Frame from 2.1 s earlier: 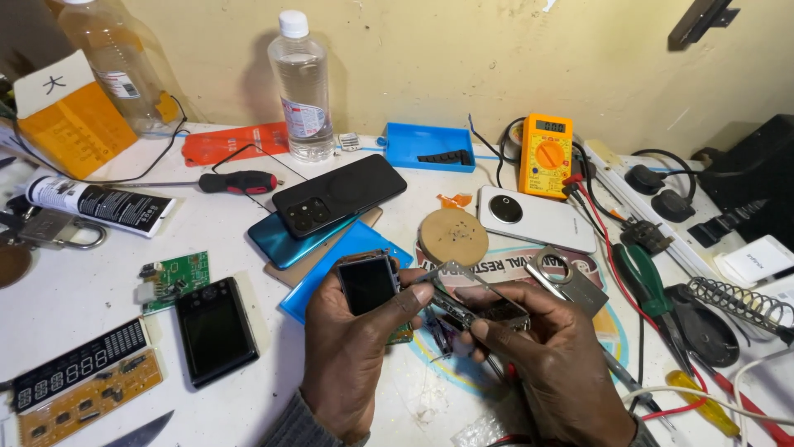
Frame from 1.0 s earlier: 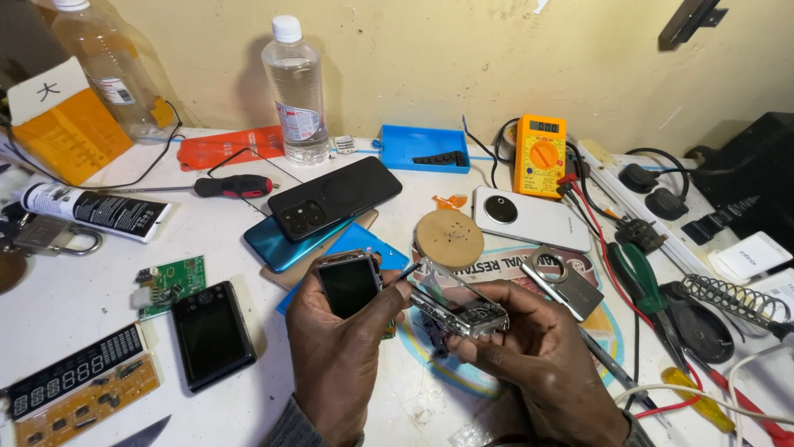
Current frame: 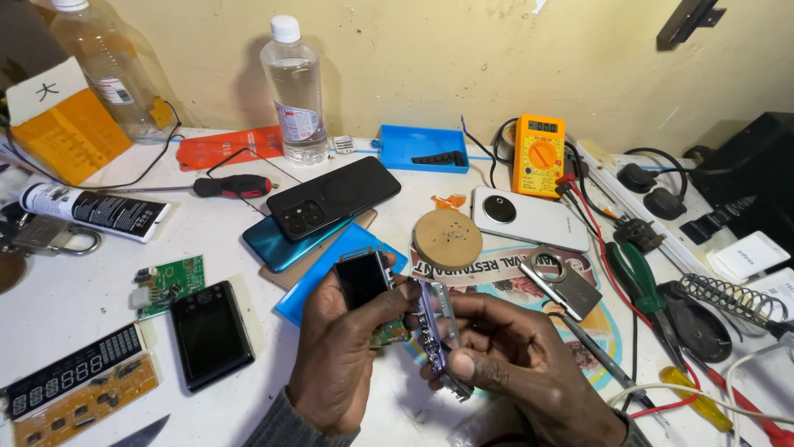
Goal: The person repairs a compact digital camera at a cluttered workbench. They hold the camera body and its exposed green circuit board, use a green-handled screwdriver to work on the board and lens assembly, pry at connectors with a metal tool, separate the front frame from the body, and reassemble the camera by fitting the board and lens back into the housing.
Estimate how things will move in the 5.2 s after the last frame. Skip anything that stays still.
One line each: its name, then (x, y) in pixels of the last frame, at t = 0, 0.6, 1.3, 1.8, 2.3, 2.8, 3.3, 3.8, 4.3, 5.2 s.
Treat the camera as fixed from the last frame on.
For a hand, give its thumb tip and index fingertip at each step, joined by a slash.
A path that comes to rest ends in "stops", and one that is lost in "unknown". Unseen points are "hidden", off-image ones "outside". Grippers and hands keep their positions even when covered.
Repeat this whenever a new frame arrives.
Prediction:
compact camera body with green circuit board and lens: (370, 292) (389, 307) (398, 314) (399, 315) (399, 294) (421, 293) (427, 308) (420, 311) (438, 308) (447, 307)
silver camera housing frame: (443, 338) (475, 312) (480, 309) (478, 312) (484, 300) (482, 293) (473, 303) (474, 333) (497, 302) (456, 308)
left hand: (414, 281)/(387, 254) (388, 256)/(424, 253) (396, 261)/(432, 255) (396, 262)/(434, 256) (356, 245)/(417, 239) (391, 253)/(421, 225) (420, 269)/(441, 260) (400, 260)/(426, 263) (415, 270)/(439, 260) (440, 290)/(429, 263)
right hand: (455, 361)/(428, 307) (502, 332)/(456, 290) (519, 326)/(459, 296) (519, 325)/(455, 299) (522, 317)/(473, 287) (511, 307)/(473, 277) (501, 312)/(467, 277) (477, 310)/(462, 295) (529, 278)/(486, 272) (466, 312)/(461, 281)

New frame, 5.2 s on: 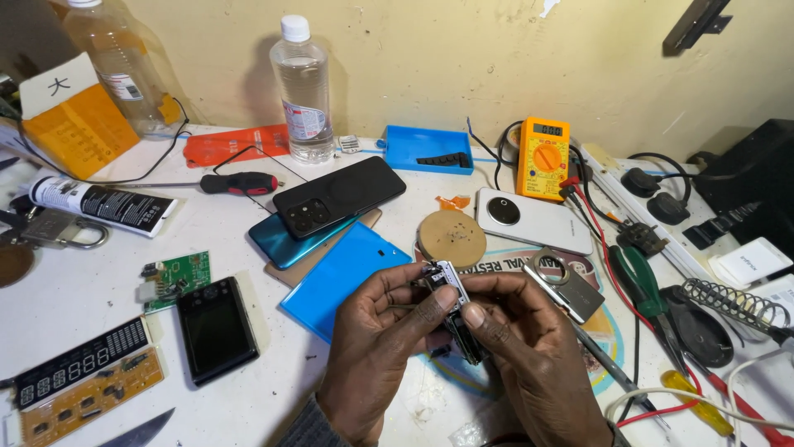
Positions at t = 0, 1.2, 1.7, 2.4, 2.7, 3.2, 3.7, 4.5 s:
compact camera body with green circuit board and lens: (453, 308) (453, 304) (457, 297) (455, 297) (452, 299) (471, 284) (457, 302) (477, 341)
left hand: (447, 291)/(435, 264) (436, 282)/(436, 246) (430, 283)/(436, 247) (436, 284)/(435, 261) (438, 287)/(432, 271) (460, 303)/(459, 282) (455, 300)/(442, 273) (479, 330)/(473, 290)
right hand: (472, 313)/(467, 283) (471, 316)/(462, 279) (461, 329)/(451, 278) (481, 307)/(477, 276) (493, 296)/(475, 275) (508, 287)/(498, 281) (471, 307)/(478, 305) (494, 291)/(472, 289)

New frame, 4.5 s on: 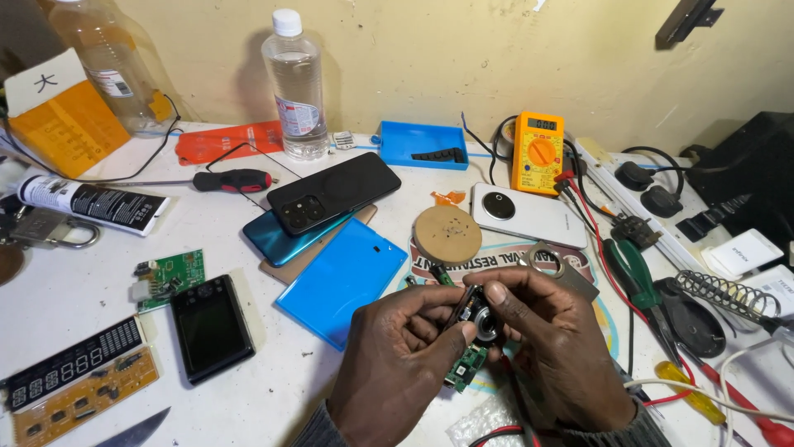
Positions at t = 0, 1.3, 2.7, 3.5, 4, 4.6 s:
compact camera body with green circuit board and lens: (471, 335) (456, 298) (448, 289) (462, 265) (467, 260) (458, 267)
left hand: (474, 324)/(467, 285) (458, 312)/(451, 268) (443, 299)/(428, 252) (457, 267)/(449, 247) (475, 270)/(443, 233) (464, 273)/(434, 242)
right hand: (488, 285)/(466, 284) (488, 303)/(476, 255) (478, 314)/(467, 247) (498, 260)/(485, 251) (512, 257)/(493, 229) (486, 278)/(482, 233)

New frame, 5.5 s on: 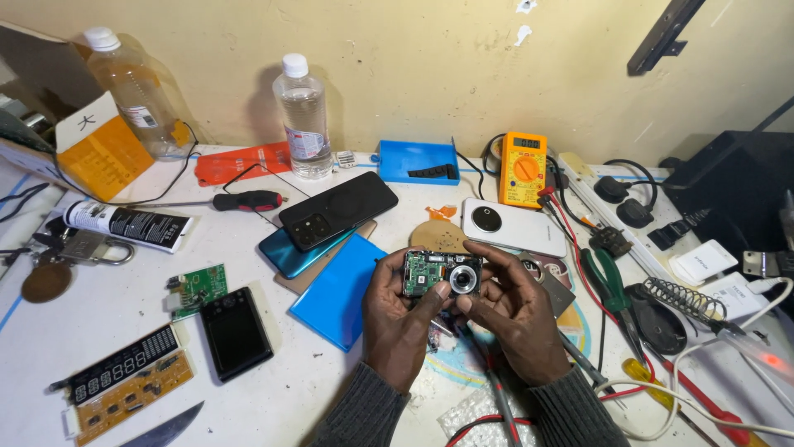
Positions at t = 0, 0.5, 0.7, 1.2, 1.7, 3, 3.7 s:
compact camera body with green circuit board and lens: (443, 274) (448, 270) (450, 266) (432, 259) (434, 264) (432, 265) (440, 267)
left hand: (445, 285)/(422, 253) (420, 269)/(420, 241) (435, 269)/(439, 253) (414, 260)/(404, 256) (416, 263)/(405, 252) (419, 261)/(410, 247) (389, 252)/(414, 243)
right hand: (460, 302)/(467, 244) (462, 297)/(473, 246) (466, 295)/(477, 244) (479, 278)/(473, 249) (471, 287)/(469, 250) (461, 301)/(469, 248) (464, 302)/(471, 244)

